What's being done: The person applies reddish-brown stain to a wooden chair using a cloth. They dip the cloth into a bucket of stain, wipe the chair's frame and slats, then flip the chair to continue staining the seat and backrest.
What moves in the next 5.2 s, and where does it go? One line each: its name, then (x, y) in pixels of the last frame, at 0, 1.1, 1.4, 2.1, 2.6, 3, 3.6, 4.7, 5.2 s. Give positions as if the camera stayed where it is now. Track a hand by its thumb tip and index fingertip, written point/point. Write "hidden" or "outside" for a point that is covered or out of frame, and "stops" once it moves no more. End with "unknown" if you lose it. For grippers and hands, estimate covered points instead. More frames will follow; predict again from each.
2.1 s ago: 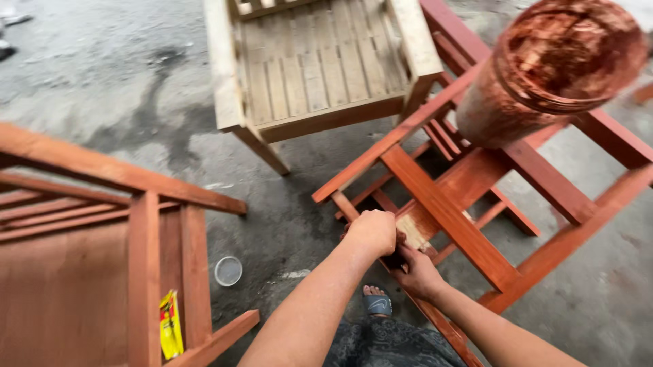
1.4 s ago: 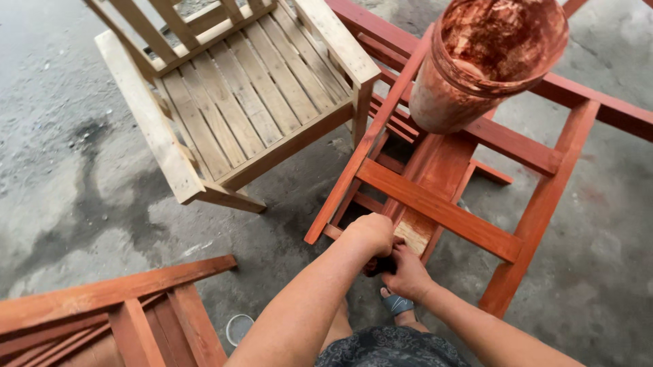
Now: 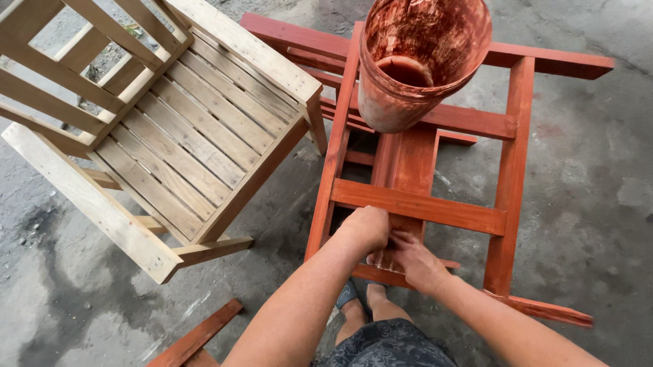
stain-soaked reddish-brown cloth: (386, 251) (365, 261) (353, 262) (375, 264) (381, 264) hidden hidden (357, 265) hidden
left hand: (373, 248)/(374, 238) (363, 250)/(358, 246) (353, 244)/(351, 236) (370, 253)/(372, 246) (381, 260)/(380, 252) (351, 247)/(351, 241) (350, 248)/(355, 241) (356, 258)/(358, 247) (347, 252)/(354, 245)
right hand: (401, 266)/(376, 255) (395, 276)/(371, 260) (365, 274)/(344, 266) (385, 278)/(373, 264) (395, 288)/(375, 276) (341, 282)/(327, 272) (326, 279)/(324, 273) (366, 295)/(345, 272) (333, 290)/(326, 281)

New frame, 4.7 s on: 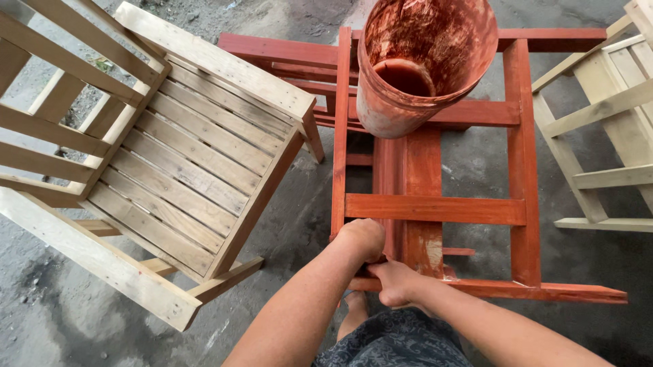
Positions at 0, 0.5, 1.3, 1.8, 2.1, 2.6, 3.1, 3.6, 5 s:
stain-soaked reddish-brown cloth: (373, 265) hidden hidden (386, 272) (400, 273) (445, 268) (432, 269) (422, 266) (424, 264)
left hand: (371, 258)/(371, 246) (361, 253)/(366, 245) (365, 265)/(369, 253) (384, 263)/(385, 253) (397, 265)/(398, 253) (429, 257)/(427, 247) (432, 264)/(424, 251) (427, 235)/(421, 222) (407, 255)/(402, 245)
right hand: (387, 293)/(361, 273) (354, 295)/(344, 286) (366, 295)/(361, 271) (397, 286)/(388, 272) (415, 279)/(402, 271) (459, 276)/(443, 268) (459, 275)/(435, 271) (423, 270)/(408, 266) (454, 276)/(435, 278)

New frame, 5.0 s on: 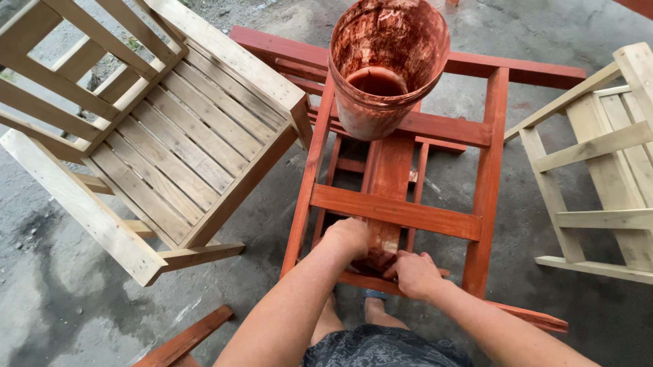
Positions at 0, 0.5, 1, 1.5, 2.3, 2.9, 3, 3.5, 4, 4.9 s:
stain-soaked reddish-brown cloth: (375, 262) (372, 258) (386, 257) (383, 238) (374, 237) (380, 240) (380, 242) (368, 258) (370, 267) (384, 271)
left hand: (359, 250)/(359, 241) (369, 245)/(363, 236) (373, 242)/(369, 236) (376, 231)/(367, 224) (361, 242)/(357, 235) (363, 242)/(362, 237) (363, 239)/(361, 233) (363, 238)/(359, 232) (361, 251)/(358, 243) (375, 264)/(371, 254)
right hand: (401, 278)/(385, 278) (386, 274)/(365, 275) (403, 263)/(391, 257) (393, 252)/(383, 240) (385, 244)/(376, 241) (396, 245)/(388, 237) (394, 250)/(386, 245) (377, 256)/(371, 255) (380, 276)/(372, 278) (388, 280)/(380, 271)

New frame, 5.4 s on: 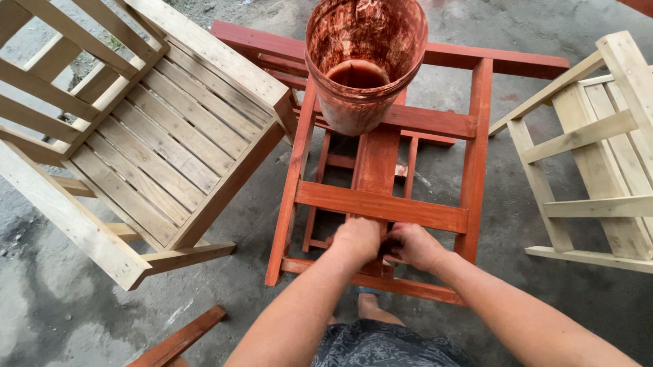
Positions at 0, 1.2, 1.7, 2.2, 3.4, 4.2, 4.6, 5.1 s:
stain-soaked reddish-brown cloth: (388, 247) (384, 254) (382, 257) (380, 257) (373, 239) (426, 237) (436, 241) (433, 238)
left hand: (371, 242)/(369, 235) (375, 236)/(373, 224) (373, 241)/(370, 230) (369, 238)/(367, 226) (352, 238)/(351, 232) (421, 254)/(412, 243) (433, 260)/(419, 251) (428, 246)/(420, 236)
right hand: (393, 255)/(387, 247) (394, 270)/(389, 267) (397, 276)/(386, 275) (401, 275)/(386, 274) (393, 259)/(389, 242) (435, 264)/(440, 250) (430, 270)/(439, 257) (425, 246)/(434, 248)

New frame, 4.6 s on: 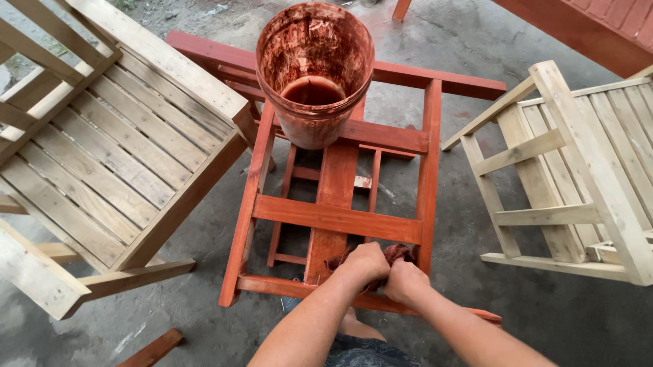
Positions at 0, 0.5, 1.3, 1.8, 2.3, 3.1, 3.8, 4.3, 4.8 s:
stain-soaked reddish-brown cloth: (393, 255) (391, 252) (388, 256) (386, 257) (383, 257) (382, 255) (381, 261) (408, 232) (357, 229)
left hand: (389, 274)/(376, 265) (385, 260)/(377, 250) (379, 280)/(379, 259) (373, 270)/(376, 251) (372, 270)/(375, 255) (371, 268)/(372, 251) (369, 294)/(370, 280) (376, 265)/(372, 247) (336, 236)/(338, 227)
right hand: (388, 284)/(397, 270) (383, 260)/(392, 261) (396, 254)/(394, 250) (398, 236)/(396, 225) (389, 241)/(388, 238) (388, 238)/(385, 235) (380, 264)/(380, 256) (388, 233)/(388, 252) (356, 232)/(354, 223)

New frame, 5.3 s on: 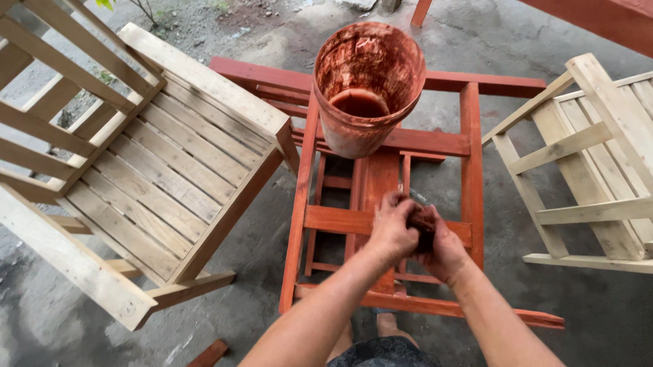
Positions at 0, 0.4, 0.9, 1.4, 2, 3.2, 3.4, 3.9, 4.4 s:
stain-soaked reddish-brown cloth: (420, 223) (389, 208) (332, 203) (354, 215) (452, 223) (315, 215) (316, 230) (373, 251) (364, 279)
left hand: (414, 226)/(419, 209) (386, 207)/(375, 189) (325, 202)/(319, 197) (336, 217)/(333, 206) (348, 222)/(347, 212) (291, 218)/(295, 202) (301, 221)/(301, 207) (316, 224)/(323, 209) (329, 227)/(338, 214)
right hand: (438, 208)/(408, 211) (400, 198)/(409, 188) (331, 221)/(332, 184) (364, 235)/(354, 209) (449, 244)/(462, 220) (316, 244)/(304, 226) (314, 262)/(304, 251) (389, 267)/(375, 248) (380, 288)/(367, 286)

